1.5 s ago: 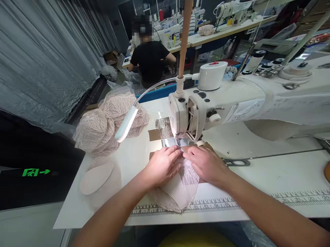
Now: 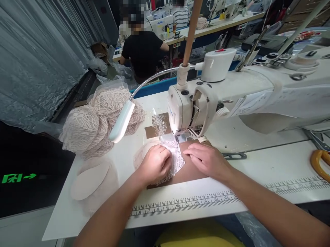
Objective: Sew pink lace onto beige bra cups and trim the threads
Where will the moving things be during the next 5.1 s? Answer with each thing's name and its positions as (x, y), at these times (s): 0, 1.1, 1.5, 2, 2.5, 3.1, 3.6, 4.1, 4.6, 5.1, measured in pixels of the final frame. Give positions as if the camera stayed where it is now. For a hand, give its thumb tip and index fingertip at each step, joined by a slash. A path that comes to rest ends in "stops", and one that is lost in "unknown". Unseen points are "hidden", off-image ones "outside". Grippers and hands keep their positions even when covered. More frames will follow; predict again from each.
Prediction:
beige bra cup with pink lace: (157, 162) (158, 158) (158, 158) (161, 157) (159, 145) (156, 139) (154, 139) (163, 158) (166, 162) (165, 158)
left hand: (170, 158)/(169, 162) (175, 167)/(182, 164) (172, 161)/(179, 151) (170, 158)/(179, 147) (167, 147)/(176, 138) (170, 150)/(179, 144) (169, 145)/(176, 139) (166, 147)/(166, 145) (172, 156)/(179, 148) (171, 155)/(179, 145)
right hand: (193, 154)/(183, 155) (196, 165)/(184, 163) (198, 166)/(187, 166) (195, 163)/(184, 161) (191, 154)/(182, 152) (188, 149)/(180, 146) (189, 147)/(179, 145) (190, 147)/(182, 146) (190, 147)/(181, 146) (188, 148)/(180, 146)

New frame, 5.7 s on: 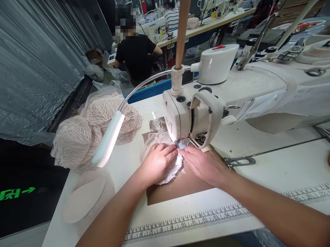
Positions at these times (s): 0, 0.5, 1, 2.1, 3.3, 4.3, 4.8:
beige bra cup with pink lace: (161, 158) (159, 153) (158, 152) (158, 152) (158, 151) (157, 149) (156, 148)
left hand: (171, 160)/(179, 151) (173, 160)/(180, 152) (176, 163)/(178, 152) (175, 164)/(179, 154) (177, 171)/(177, 166) (177, 163)/(180, 153) (174, 161)/(177, 151)
right hand: (188, 155)/(179, 153) (188, 157)/(179, 155) (189, 155)/(180, 152) (188, 162)/(179, 162) (185, 163)/(183, 168) (190, 161)/(180, 160) (189, 158)/(179, 155)

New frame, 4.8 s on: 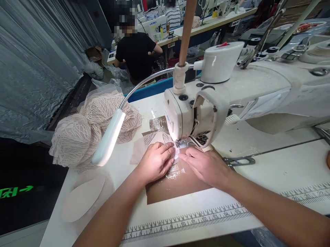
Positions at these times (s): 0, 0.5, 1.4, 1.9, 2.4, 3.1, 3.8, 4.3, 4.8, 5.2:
beige bra cup with pink lace: (156, 148) (156, 146) (151, 143) (142, 142) (141, 145) stops
beige bra cup with pink lace: (86, 198) (86, 198) (86, 198) (86, 198) (85, 222) (176, 182) (182, 186) (186, 189) (186, 188) (183, 182)
left hand: (174, 160)/(177, 150) (175, 162)/(179, 156) (168, 151)/(171, 143) (158, 147)/(158, 137) (82, 201)/(76, 196) (169, 166)/(173, 159) (183, 159)/(181, 161) (185, 160)/(180, 166) (176, 153)/(171, 162) (169, 151)/(169, 154)

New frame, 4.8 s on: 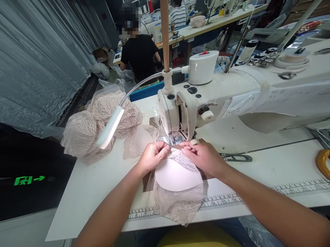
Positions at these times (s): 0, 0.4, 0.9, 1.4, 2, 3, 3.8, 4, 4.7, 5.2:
beige bra cup with pink lace: (178, 178) (177, 174) (175, 175) (170, 170) (162, 164) (162, 166) (162, 166) (162, 165) (160, 158) (160, 157)
left hand: (171, 147)/(166, 155) (165, 145)/(165, 148) (173, 159)/(175, 150) (171, 156)/(174, 145) (164, 153)/(171, 147) (171, 150)/(171, 154) (173, 154)/(173, 155) (171, 153)/(171, 153) (151, 148)/(145, 151) (162, 153)/(161, 149)
right hand: (184, 149)/(181, 153) (182, 153)/(178, 155) (183, 152)/(177, 151) (182, 150)/(177, 147) (183, 147)/(177, 147) (181, 150)/(183, 157) (184, 150)/(183, 156) (184, 150)/(179, 153) (178, 159)/(176, 159) (177, 164)/(176, 164)

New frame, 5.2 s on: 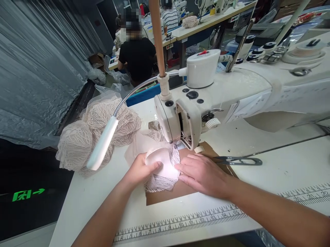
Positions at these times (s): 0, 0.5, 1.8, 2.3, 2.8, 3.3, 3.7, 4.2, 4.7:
beige bra cup with pink lace: (162, 165) (162, 164) (159, 165) (160, 167) (160, 167) (160, 163) (158, 160) stops
left hand: (163, 161)/(163, 156) (166, 162)/(164, 154) (172, 163)/(178, 157) (172, 165)/(178, 156) (172, 163)/(178, 154) (172, 160)/(177, 152) (171, 158)/(176, 149) (172, 165)/(176, 154) (169, 163)/(177, 154)
right hand: (181, 173)/(180, 172) (183, 163)/(182, 163) (182, 169)/(180, 170) (184, 157)/(178, 156) (187, 155)/(179, 154) (186, 156)/(178, 155) stops

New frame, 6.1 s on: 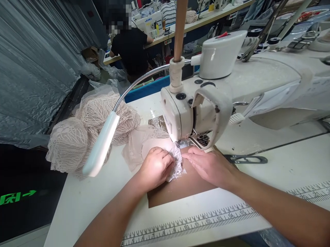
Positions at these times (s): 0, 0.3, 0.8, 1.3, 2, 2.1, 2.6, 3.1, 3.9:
beige bra cup with pink lace: (161, 156) (161, 156) (161, 158) (161, 156) (161, 155) (162, 155) (162, 154) (161, 154) (156, 146)
left hand: (174, 163)/(173, 165) (173, 163)/(173, 165) (176, 167)/(180, 153) (173, 164)/(179, 151) (169, 168)/(181, 163) (169, 169)/(182, 165) (171, 170)/(184, 167) (172, 164)/(180, 153) (170, 158)/(179, 150)
right hand: (191, 157)/(183, 160) (192, 157)/(183, 159) (193, 161)/(184, 161) (192, 158)/(183, 158) (196, 167)/(184, 167) (196, 167)/(184, 168) (196, 166)/(185, 167) (195, 169)/(185, 170) (194, 155)/(181, 152)

